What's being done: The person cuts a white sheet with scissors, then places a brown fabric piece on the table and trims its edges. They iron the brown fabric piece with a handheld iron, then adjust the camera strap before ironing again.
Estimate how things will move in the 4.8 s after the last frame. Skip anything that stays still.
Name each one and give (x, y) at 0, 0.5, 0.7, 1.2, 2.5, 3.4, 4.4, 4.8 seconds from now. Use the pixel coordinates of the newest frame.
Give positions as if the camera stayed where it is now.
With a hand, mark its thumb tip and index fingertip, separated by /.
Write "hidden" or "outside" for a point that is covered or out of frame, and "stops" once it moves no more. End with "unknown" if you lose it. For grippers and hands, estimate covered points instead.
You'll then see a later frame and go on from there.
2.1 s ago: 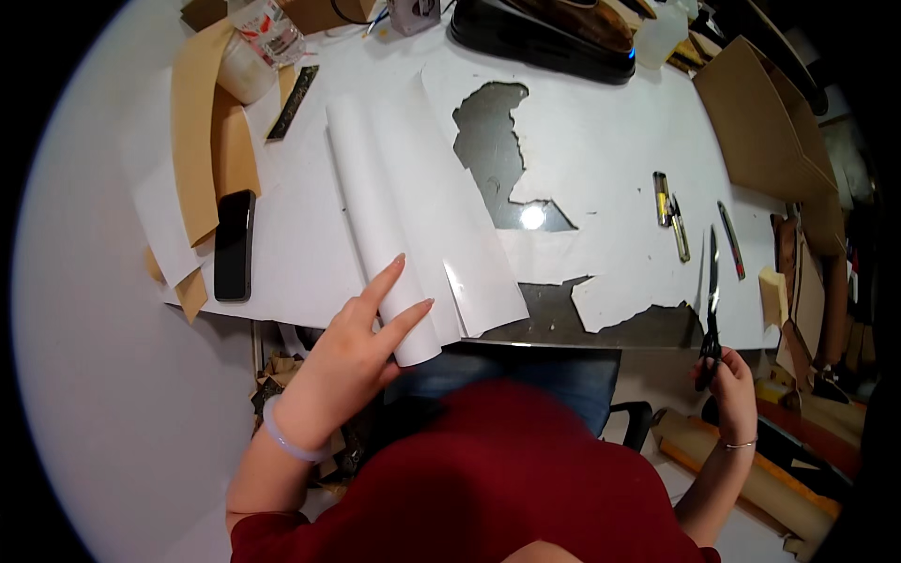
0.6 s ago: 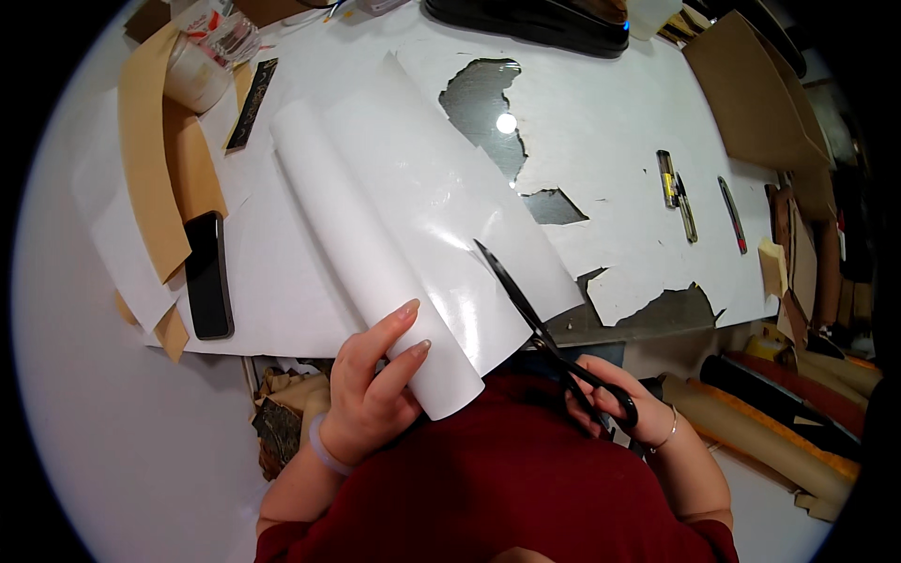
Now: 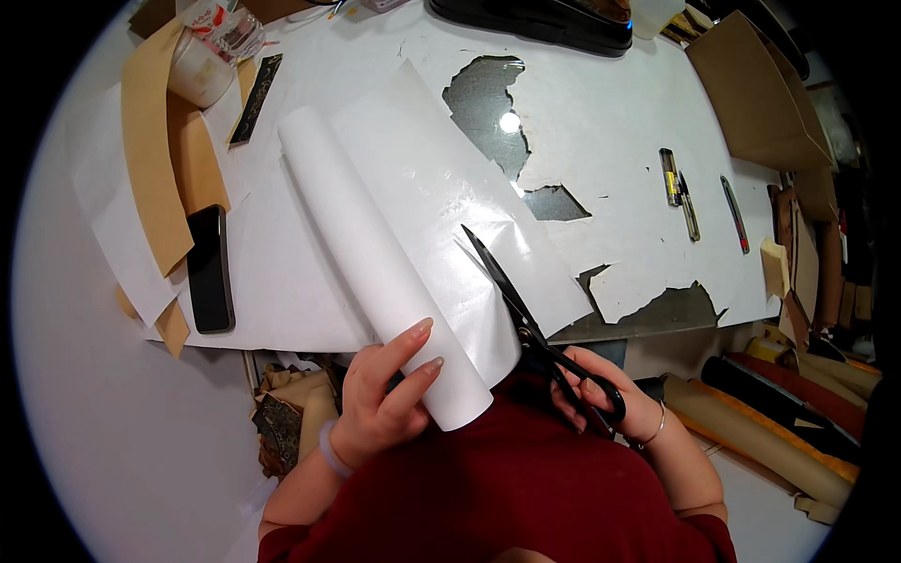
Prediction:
roll of glossy white sheet: (380, 270) (384, 286) (381, 288) (381, 296) (362, 312) (363, 312) (424, 250) (611, 275)
large black scissors: (535, 332) (532, 330) (527, 326) (520, 319) (491, 269) (480, 238) (733, 162) (733, 272)
glossy white strip: hidden hidden hidden hidden (501, 208) (501, 208) (501, 208) (512, 239)
left hand: (418, 368)/(432, 364) (418, 375)/(436, 371) (418, 381)/(440, 372) (426, 387)/(448, 384) (435, 409)/(449, 408) (439, 404)/(449, 410) (474, 391)/(476, 312) (489, 302)/(521, 283)
right hand: (577, 386)/(561, 390) (562, 377)/(552, 382) (556, 380)/(552, 382) (543, 373)/(544, 374) (513, 320)/(515, 331) (487, 262)/(498, 285) (756, 212)/(711, 223) (716, 312)/(715, 310)

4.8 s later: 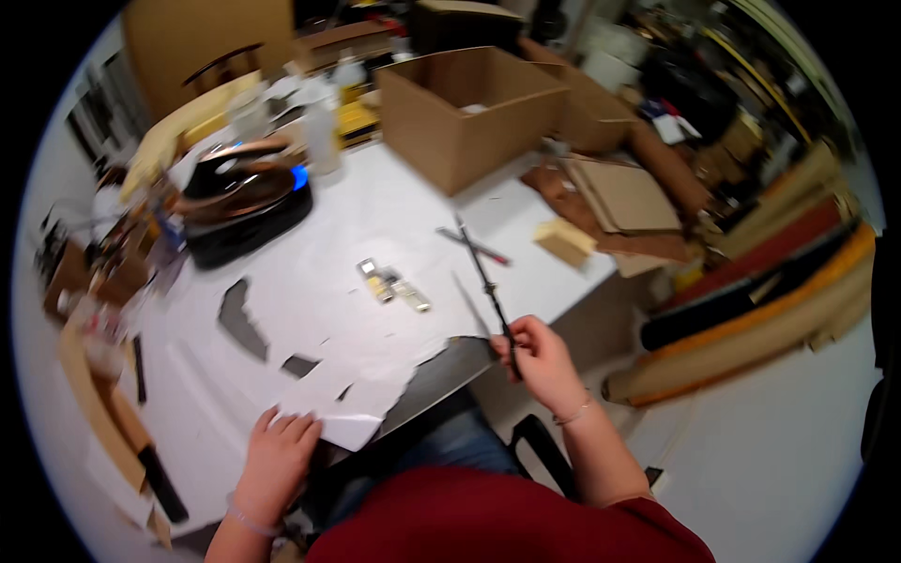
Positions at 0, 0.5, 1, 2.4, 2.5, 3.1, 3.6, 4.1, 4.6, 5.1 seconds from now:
roll of glossy white sheet: (225, 401) (225, 401) (225, 401) (226, 432) (225, 436) (228, 429) (229, 431) (223, 423) stops
large black scissors: (493, 298) (533, 251) stops
glossy white strip: (303, 397) (95, 336) (134, 341) stops
stack of plain cardboard panels: (622, 194) (622, 194) (622, 194) (645, 183) (662, 178) (508, 51) (495, 82) stops
cardboard sheet with cutouts: hidden hidden hidden (617, 177) (617, 177) (617, 177) (635, 184) (642, 181) (660, 158) (637, 204)
left hand: (306, 444)/(317, 423) (72, 381)/(75, 375) (572, 538)/(615, 466) (247, 455)/(208, 434) (238, 469)/(199, 451) (251, 454)/(209, 437) (239, 450)/(199, 433) stops
right hand: (509, 340)/(511, 337) (523, 288)/(545, 281) (548, 280)/(556, 269) (670, 198)/(671, 201) (669, 196)/(667, 197) (569, 77)/(562, 81) (611, 197)/(622, 185) (625, 215)/(622, 201) (666, 197)/(661, 180) (613, 256)/(622, 230)

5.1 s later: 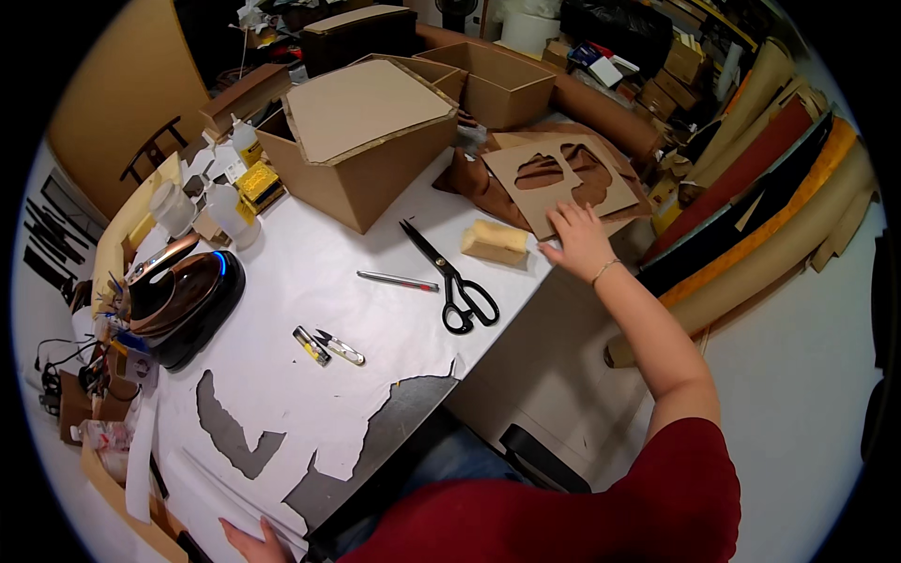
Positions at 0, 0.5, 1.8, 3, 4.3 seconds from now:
cardboard sheet with cutouts: (559, 179) (564, 164) (535, 130) (442, 14) (376, 100)
brown fabric piece: (619, 190) (556, 195) (552, 160) (572, 203) (612, 175)
right hand: (550, 241)/(552, 210) (566, 208)/(560, 188) (606, 141)/(594, 127) (555, 70)/(541, 44) (646, 132)/(648, 105)

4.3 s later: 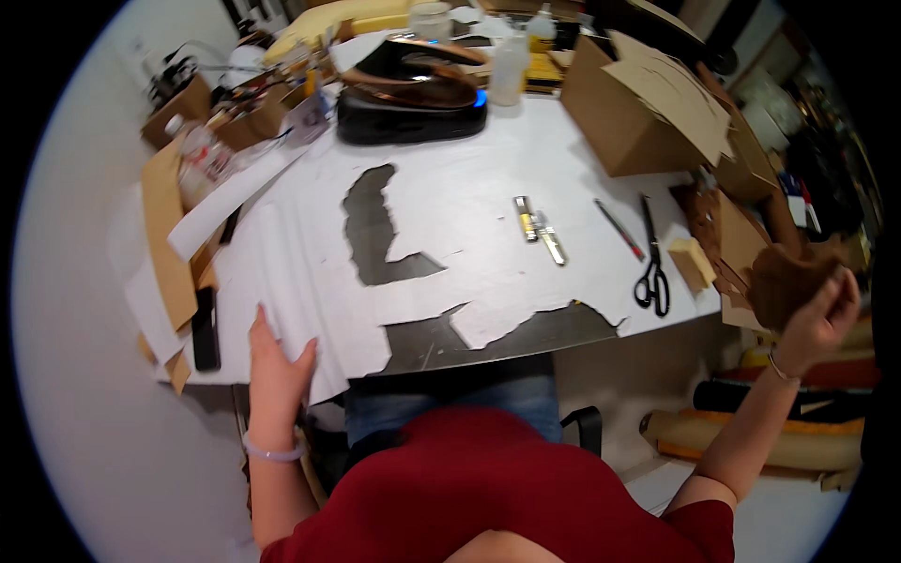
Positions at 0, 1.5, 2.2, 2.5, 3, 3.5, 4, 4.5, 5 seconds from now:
roll of glossy white sheet: (290, 303) (266, 296) stops
brown fabric piece: (791, 284) (483, 246) (537, 249) (558, 260) (515, 256) (515, 256) (515, 256) (398, 342) (243, 357)
yellow lighter: (525, 218) (525, 218) hidden hidden hidden hidden hidden (532, 212) (539, 143)
left hand: (307, 343)/(259, 307) (276, 336)/(251, 296) (490, 323)/(489, 292) (489, 300)/(493, 293) (499, 418)/(487, 410) (509, 409)/(496, 402) (530, 401)/(527, 389) (356, 316)/(366, 276) (178, 326)/(203, 290)
right hand: (830, 277)/(838, 264) (462, 267)/(472, 237) (598, 214)/(580, 208) (645, 200)/(617, 189) (540, 362)/(546, 376) (529, 406)/(541, 404) (563, 289)/(575, 278) (523, 241)/(534, 213) (554, 169)/(544, 157)

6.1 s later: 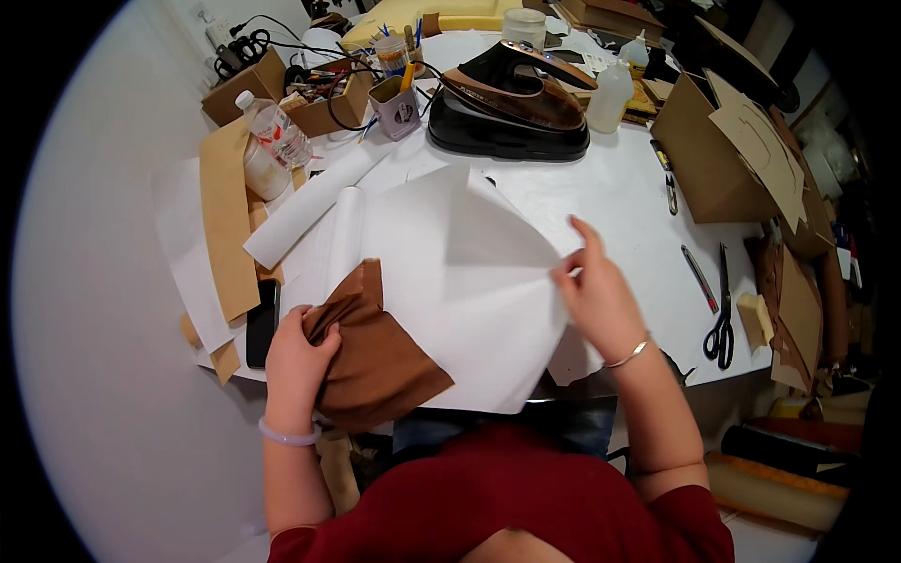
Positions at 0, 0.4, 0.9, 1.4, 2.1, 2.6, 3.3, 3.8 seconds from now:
roll of glossy white sheet: (369, 267) (401, 276) (357, 281) (352, 297) stops
brown fabric piece: (373, 352) (392, 346) (357, 358) (350, 367) (504, 272) (515, 111) (497, 277) (495, 283)
left hand: (333, 331)/(309, 310) (375, 334)/(356, 296) (343, 341)/(330, 301) (334, 313)/(347, 293) (441, 291)/(409, 278) (372, 103)/(369, 71) (403, 352)/(414, 336) (396, 370)/(406, 356)
right hand: (558, 277)/(573, 225) (569, 311)/(580, 258) (535, 345)/(544, 295) (534, 341)/(547, 270) (577, 192)/(568, 186) (694, 69)/(675, 47) (609, 338)/(606, 326) (603, 353)/(604, 333)

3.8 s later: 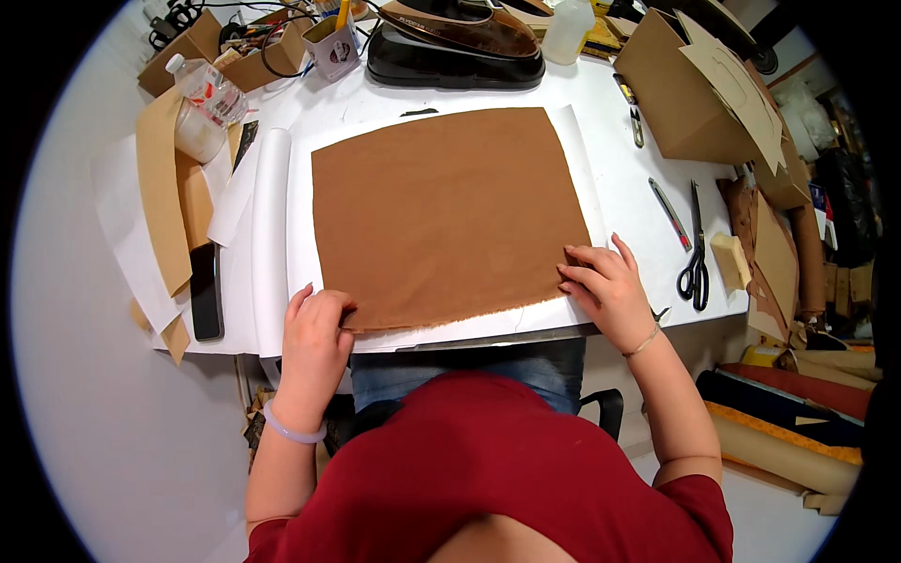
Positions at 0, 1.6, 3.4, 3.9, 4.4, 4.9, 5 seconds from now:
brown fabric piece: (445, 221) (461, 245) (479, 241) (473, 252) (474, 267) (484, 275) (457, 262)
left hand: (342, 323)/(350, 306) (326, 166)/(327, 168) (502, 380)/(526, 357) unknown
right hand: (568, 291)/(568, 269) (573, 155)/(575, 168) (589, 337)/(590, 330) (570, 335)/(570, 329) (576, 320)/(578, 315) (523, 358)/(559, 289) (509, 346)/(532, 286)

